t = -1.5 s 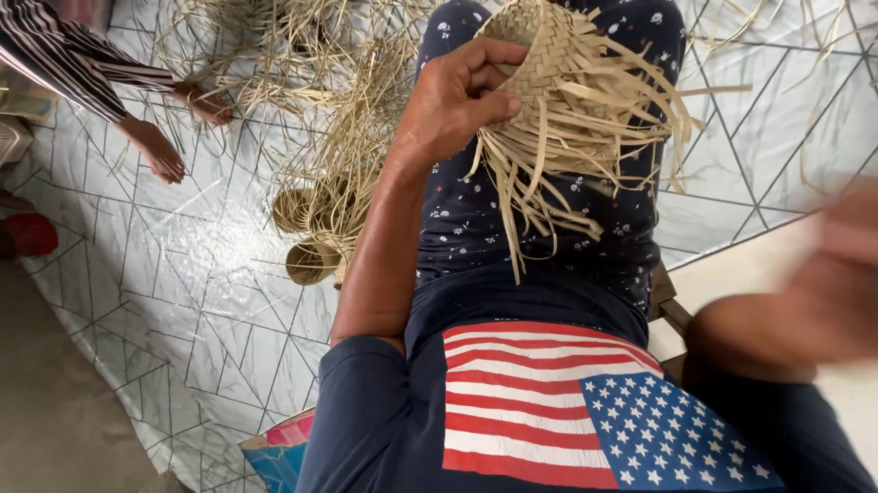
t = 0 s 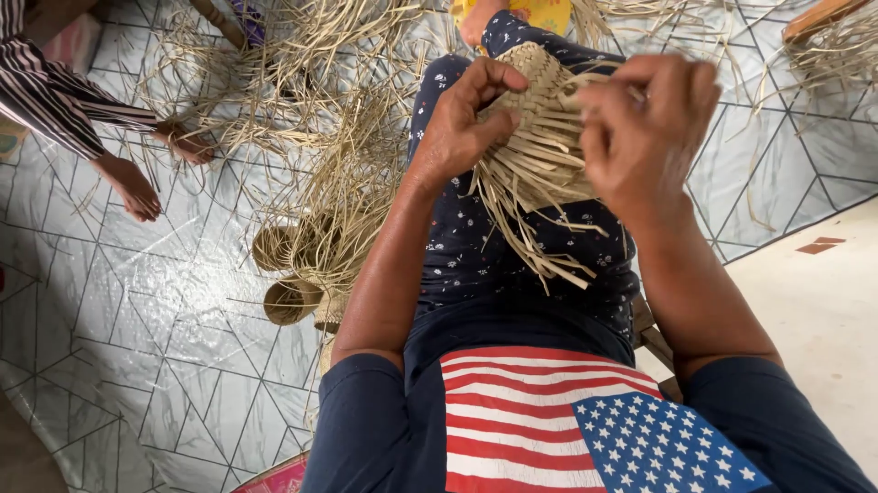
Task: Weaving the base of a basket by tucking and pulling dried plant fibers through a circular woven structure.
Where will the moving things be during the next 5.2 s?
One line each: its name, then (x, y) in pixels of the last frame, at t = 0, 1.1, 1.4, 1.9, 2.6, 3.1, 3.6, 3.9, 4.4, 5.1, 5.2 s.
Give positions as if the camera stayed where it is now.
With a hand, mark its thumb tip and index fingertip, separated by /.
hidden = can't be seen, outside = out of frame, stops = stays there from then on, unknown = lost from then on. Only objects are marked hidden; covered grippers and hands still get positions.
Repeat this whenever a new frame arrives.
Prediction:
small knife with lilac handle: hidden (638, 146) (649, 153) (577, 170) (602, 172) (622, 173) (609, 165) (602, 160) (591, 153) (596, 167) (596, 168)
left hand: (515, 123)/(519, 87) (549, 147)/(550, 121) (548, 130)/(539, 122) (521, 99)/(521, 110) (520, 74)/(526, 72) (522, 76)/(529, 72) (520, 117)/(525, 110) (517, 145)/(518, 136) (539, 143)/(537, 145) (535, 155)/(544, 139) (533, 157)/(544, 134)
right hand: (607, 94)/(587, 94) (573, 164)/(581, 136) (584, 165)/(585, 119) (569, 157)/(561, 135) (603, 185)/(600, 173) (585, 188)/(608, 126) (579, 154)/(570, 120) (597, 147)/(579, 123) (570, 148)/(573, 137) (572, 165)/(576, 151) (582, 163)/(583, 145)

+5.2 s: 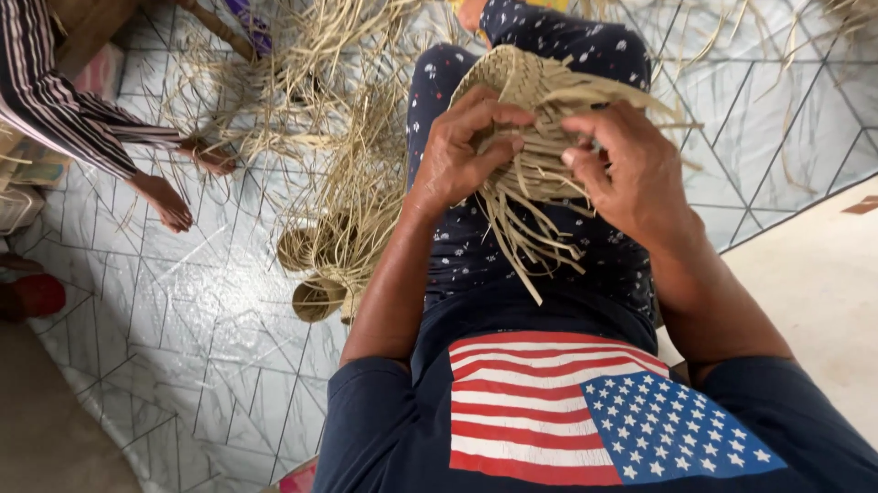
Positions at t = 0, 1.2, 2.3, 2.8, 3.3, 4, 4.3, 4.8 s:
partly woven straw basket: (527, 123) (548, 140) (546, 142) (545, 149) (535, 143) (538, 131) stops
small knife with lilac handle: (587, 147) (745, 152) hidden hidden (571, 152) (578, 148) (572, 147) (571, 151)
left hand: (523, 141)/(529, 118) (523, 114)/(517, 113) (541, 123)/(534, 123) (539, 133)/(529, 133) (487, 111)/(482, 67) (524, 228)/(519, 226) (500, 175)/(488, 166) (496, 154)/(487, 164)
right hand: (572, 143)/(571, 124) (689, 201)/(683, 79) (611, 140)/(610, 146) (566, 158)/(576, 146) (584, 159)/(572, 145) stops

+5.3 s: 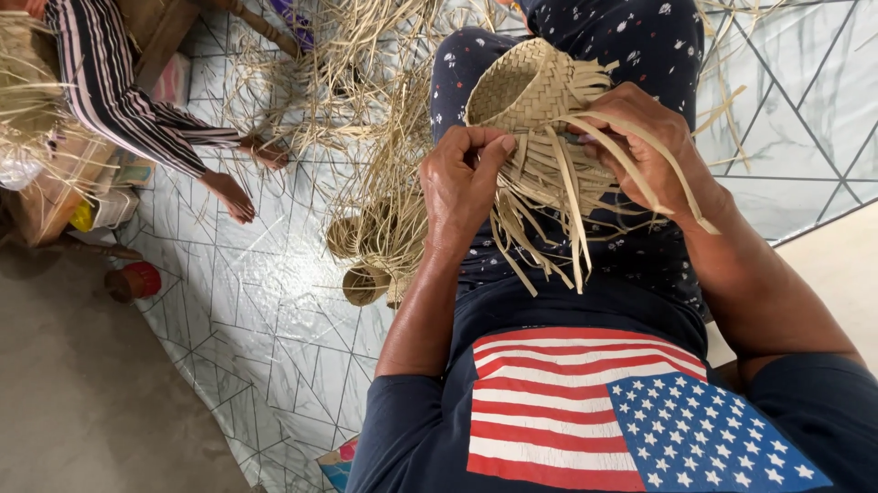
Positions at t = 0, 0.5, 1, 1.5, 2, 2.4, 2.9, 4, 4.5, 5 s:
small knife with lilac handle: (582, 138) (581, 137) (582, 140) (583, 138) (604, 133) (622, 128) (643, 122) (673, 124) (661, 132) (656, 132)
left hand: (507, 143)/(500, 149) (505, 151)/(498, 156) (505, 150)/(497, 159) (512, 139)/(504, 143) (537, 131)/(516, 127) (512, 111)/(520, 104) (510, 123)/(518, 100) (523, 132)/(516, 128) (523, 120)/(501, 134) (519, 119)/(496, 154)
right hand: (599, 142)/(576, 122) (602, 148)/(578, 119) (592, 146)/(583, 125) (595, 150)/(578, 123) (595, 136)/(584, 112) (604, 132)/(592, 127) (650, 119)/(631, 122) (669, 135)/(662, 121) (656, 139)/(648, 127) (660, 134)/(653, 127)

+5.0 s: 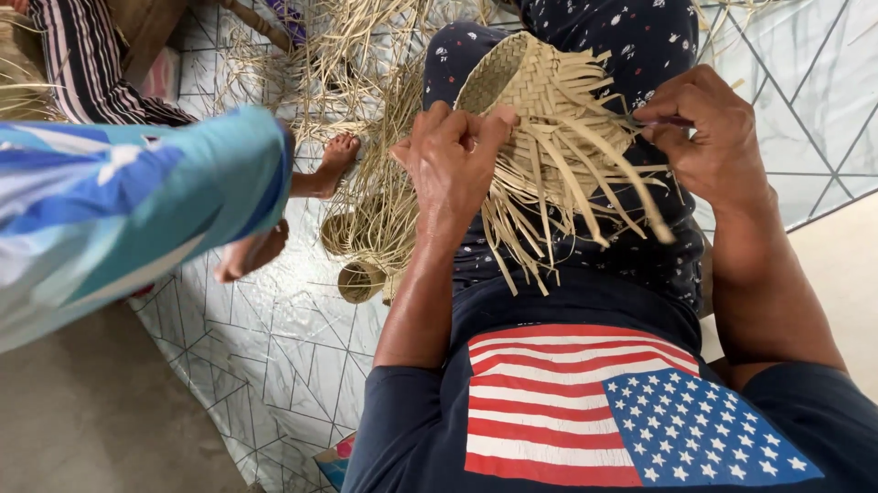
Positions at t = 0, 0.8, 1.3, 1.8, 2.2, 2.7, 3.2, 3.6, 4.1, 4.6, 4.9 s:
small knife with lilac handle: (648, 123) (651, 123) (630, 175) (604, 236) (539, 87) (581, 90) (587, 88) (588, 89) (591, 82) (591, 90) (590, 89)
left hand: (508, 114)/(486, 150) (484, 135)/(484, 135) (483, 129)/(479, 133) (471, 124)/(470, 129) (477, 143)/(477, 145) (473, 130)/(471, 154) (464, 135)/(486, 153) (491, 168)/(500, 161) (477, 175)/(473, 177) (500, 186)/(505, 160) (518, 179)/(509, 164)
right hand: (652, 125)/(644, 119) (654, 128)/(631, 113) (618, 119)/(605, 126) (623, 234)/(598, 234) (527, 111)/(514, 84) (552, 122)/(541, 105) (558, 118)/(545, 102) (559, 119)/(544, 101) (558, 111)/(549, 92) (558, 118)/(548, 102) (559, 116)/(546, 102)

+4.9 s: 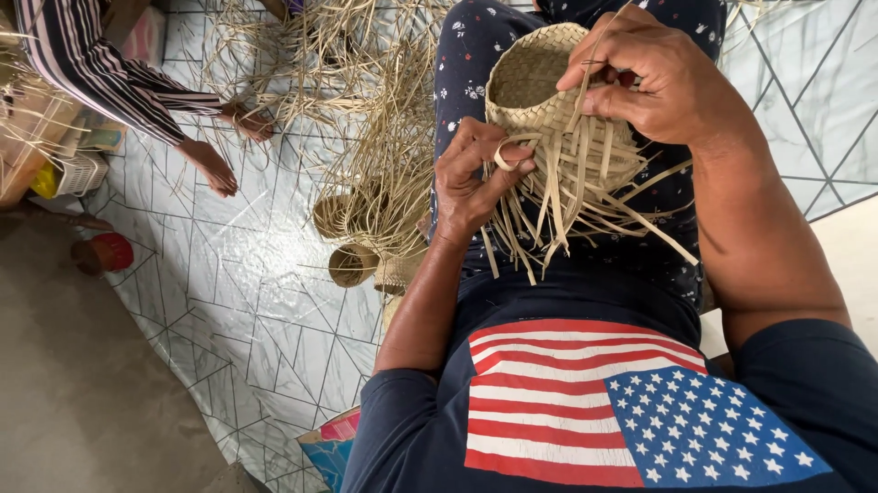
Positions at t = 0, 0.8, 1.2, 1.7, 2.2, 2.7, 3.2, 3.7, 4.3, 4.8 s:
small knife with lilac handle: (617, 78) (622, 70) (618, 72) (614, 73) (613, 75) (627, 59) (623, 85) (620, 82) (625, 43) (630, 2)
left hand: (533, 170)/(525, 153) (421, 175)/(473, 146) (538, 155)/(536, 145) (515, 129)/(516, 86) (541, 145)/(540, 119) (546, 125)/(541, 111) (544, 101)/(531, 107) (542, 134)/(537, 86) (549, 116)/(531, 104) (524, 64)/(494, 109)
right hand: (581, 105)/(569, 89) (583, 99)/(573, 78) (582, 100)/(568, 82) (575, 104)/(565, 82) (580, 104)/(566, 85) (576, 94)/(585, 64) (583, 104)/(594, 89) (582, 107)/(596, 86) (569, 92)/(577, 72) outside

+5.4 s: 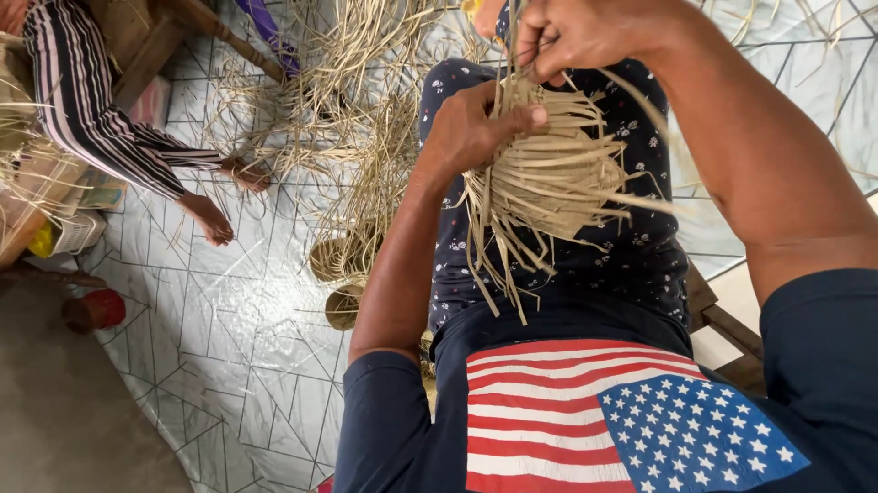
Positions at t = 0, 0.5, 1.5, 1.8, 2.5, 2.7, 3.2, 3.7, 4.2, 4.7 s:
partly woven straw basket: (542, 153) (545, 138) (531, 132) (528, 138) (535, 138) (537, 137) (535, 137) (532, 142) (524, 127) (538, 127)
small knife with lilac handle: outside outside hidden hidden hidden hidden hidden hidden (619, 102) (607, 67)
left hand: (541, 115)/(518, 112) (538, 82)/(513, 99) outside/(476, 29) (495, 90)/(427, 56) (537, 106)/(519, 111) (535, 98)/(531, 102) (542, 80)/(524, 104) (545, 63)/(522, 92) (487, 116)/(492, 88) (506, 148)/(521, 125)
right hand: (545, 81)/(528, 68) (643, 3)/outside (529, 177)/(552, 113) (530, 170)/(554, 106) (529, 173)/(555, 111) (531, 172)/(558, 110) (536, 178)/(559, 114) (594, 127)/(615, 78) (536, 136)/(517, 140) (581, 80)/(569, 51)

